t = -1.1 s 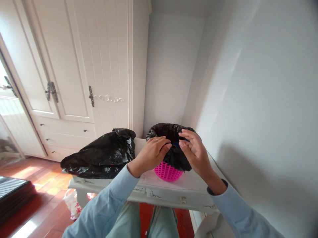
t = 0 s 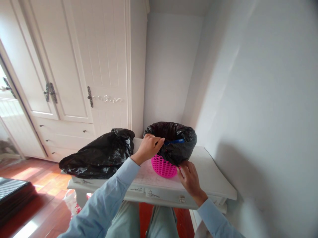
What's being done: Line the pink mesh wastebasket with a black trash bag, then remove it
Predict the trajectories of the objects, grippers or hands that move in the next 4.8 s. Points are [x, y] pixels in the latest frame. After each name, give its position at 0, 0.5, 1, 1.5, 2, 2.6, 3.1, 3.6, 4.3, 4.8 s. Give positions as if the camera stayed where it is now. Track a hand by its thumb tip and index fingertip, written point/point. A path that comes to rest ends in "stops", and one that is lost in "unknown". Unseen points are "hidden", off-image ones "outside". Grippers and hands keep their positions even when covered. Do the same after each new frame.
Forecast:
filled black trash bag: [172, 141] [174, 139] [174, 140] [173, 138] [169, 140] [165, 135] [165, 135] [165, 135] [166, 138] [169, 140]
pink mesh wastebasket: [166, 161] [169, 161] [170, 164] [171, 165] [164, 163] [163, 159] [163, 158] [162, 157] [160, 161] [160, 161]
left hand: [165, 139]/[162, 147] [164, 138]/[160, 148] [160, 135]/[160, 147] [174, 153]/[175, 143] [157, 146]/[161, 142] [166, 147]/[167, 145] [167, 146]/[167, 142] [167, 146]/[161, 147] [154, 139]/[148, 148] [147, 129]/[142, 130]
right hand: [178, 167]/[177, 165] [202, 156]/[201, 153] [186, 139]/[184, 139] [177, 142]/[174, 140] [189, 161]/[189, 149] [173, 158]/[171, 153] [175, 159]/[175, 157] [182, 154]/[181, 153] [181, 127]/[180, 128] [190, 141]/[191, 145]

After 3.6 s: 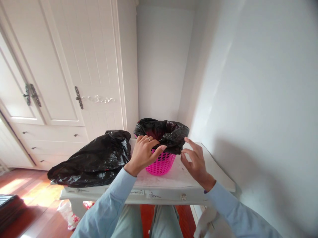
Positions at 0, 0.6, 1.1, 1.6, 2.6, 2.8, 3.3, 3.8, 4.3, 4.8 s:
left hand: [165, 146]/[159, 147] [151, 139]/[145, 150] [144, 129]/[138, 130] [137, 127]/[135, 134] [144, 128]/[140, 127] [138, 125]/[135, 126] [129, 105]/[128, 113] [108, 102]/[114, 106] [131, 125]/[133, 114] [129, 117]/[130, 120]
right hand: [182, 153]/[180, 152] [179, 125]/[178, 126] [188, 138]/[189, 142] [186, 135]/[188, 136] [183, 108]/[184, 108] [184, 113]/[186, 110] [185, 108]/[188, 105] [205, 103]/[205, 102] [200, 122]/[195, 106] [195, 114]/[194, 114]

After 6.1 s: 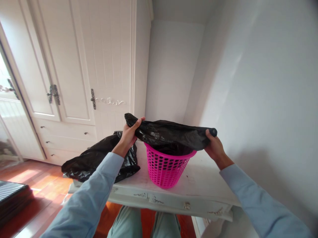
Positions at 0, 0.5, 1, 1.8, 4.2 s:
filled black trash bag: [170, 138] [171, 137] [173, 141] [167, 142] [173, 147]
left hand: [142, 120]/[144, 119] [137, 118]/[148, 120] [143, 115]/[142, 123] [156, 119]/[158, 126] [176, 129]/[171, 138]
right hand: [205, 130]/[202, 130] [211, 129]/[203, 130] [209, 121]/[203, 128] [176, 124]/[180, 134] [176, 121]/[174, 120]

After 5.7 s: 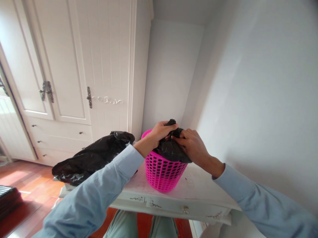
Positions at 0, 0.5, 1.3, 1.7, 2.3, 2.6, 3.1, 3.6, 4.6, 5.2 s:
left hand: [179, 126]/[174, 131] [175, 128]/[174, 126] [171, 137]/[176, 132] [169, 137]/[171, 131] [163, 138]/[167, 137] [162, 140]/[167, 140] [161, 144]/[172, 143] [156, 140]/[160, 137] [144, 138]/[143, 137] [150, 126]/[146, 129]
right hand: [175, 139]/[172, 141] [181, 134]/[177, 122] [175, 140]/[174, 124] [175, 140]/[175, 124] [173, 132]/[174, 120] [172, 131]/[170, 122] [173, 135]/[171, 132] [175, 135]/[175, 132] [201, 133]/[202, 134] [201, 129]/[204, 128]

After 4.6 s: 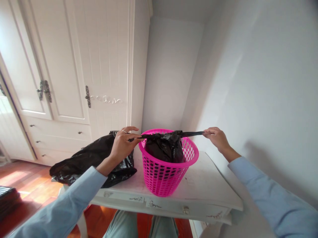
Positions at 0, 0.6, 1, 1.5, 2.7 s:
left hand: [143, 138]/[142, 137] [149, 126]/[145, 128] [161, 121]/[161, 124] [171, 120]/[171, 120] [158, 160]/[149, 143]
right hand: [201, 132]/[203, 133] [201, 128]/[204, 128] [174, 127]/[177, 123] [165, 122]/[169, 125] unknown

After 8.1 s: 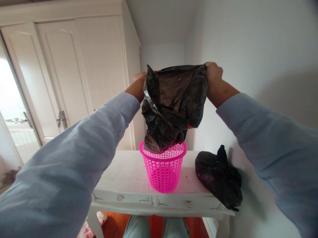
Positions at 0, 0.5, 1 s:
empty black trash bag: [174, 106] [160, 133] [152, 137]
right hand: [203, 71]/[199, 71] [185, 105]/[188, 103] [189, 113]/[187, 117]

